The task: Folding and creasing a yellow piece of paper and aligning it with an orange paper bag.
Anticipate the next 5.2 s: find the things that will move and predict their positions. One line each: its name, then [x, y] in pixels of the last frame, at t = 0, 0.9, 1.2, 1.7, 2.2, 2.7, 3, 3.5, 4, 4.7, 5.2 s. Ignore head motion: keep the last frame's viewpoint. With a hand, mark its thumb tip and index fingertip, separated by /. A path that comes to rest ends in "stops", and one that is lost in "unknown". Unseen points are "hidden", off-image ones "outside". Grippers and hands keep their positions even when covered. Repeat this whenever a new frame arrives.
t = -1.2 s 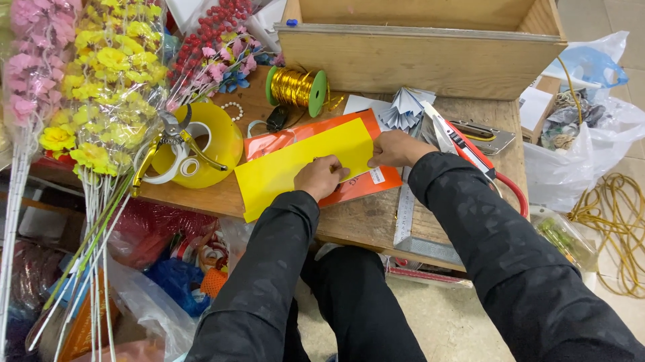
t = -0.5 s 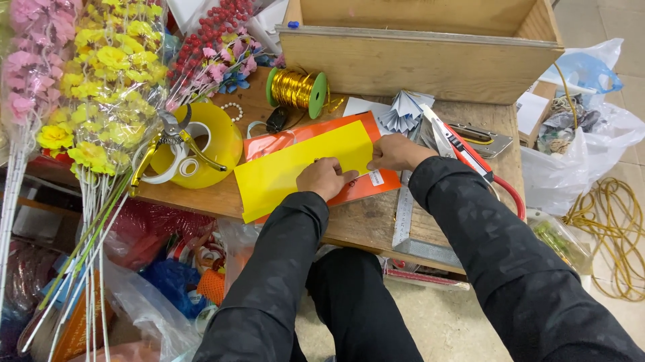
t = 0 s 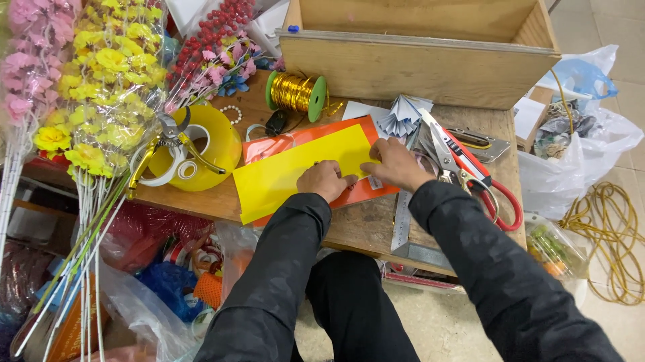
yellow sheet of paper: [303, 171] [305, 166] [307, 165] [306, 167] [308, 168] [314, 166] [310, 169] [315, 161] [313, 164] stops
left hand: [356, 175]/[341, 180] [336, 178]/[328, 183] [312, 188]/[305, 193] [263, 206]/[258, 212] [260, 208]/[250, 215] [228, 214]/[231, 227] [264, 207]/[252, 211] [263, 199]/[260, 205] [259, 195]/[258, 207] [259, 201]/[258, 205] [258, 208]/[259, 207]
right hand: [359, 166]/[374, 155] [376, 161]/[378, 152] [377, 161]/[379, 152] [376, 162]/[379, 153] [376, 163]/[379, 153] [377, 162]/[381, 149] [345, 178]/[351, 155] [303, 184]/[304, 179] [299, 204]/[289, 194] [286, 218]/[282, 197] [279, 233]/[265, 204]

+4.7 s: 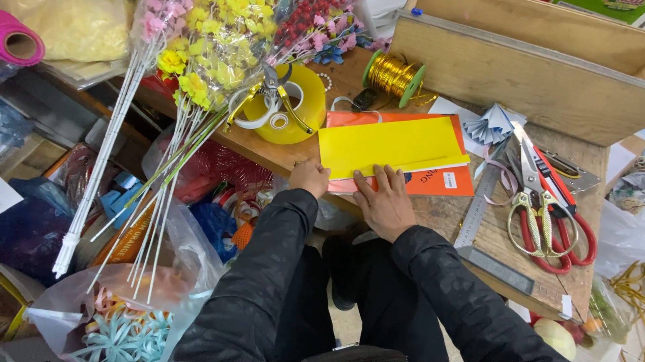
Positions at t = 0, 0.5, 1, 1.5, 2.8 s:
left hand: [328, 172]/[324, 176] [325, 178]/[324, 177] [329, 180]/[321, 175] [341, 176]/[300, 185] [336, 181]/[295, 181]
right hand: [354, 193]/[354, 173] [343, 206]/[338, 174] [345, 212]/[340, 175] [346, 211]/[346, 176] [375, 202]/[379, 172]

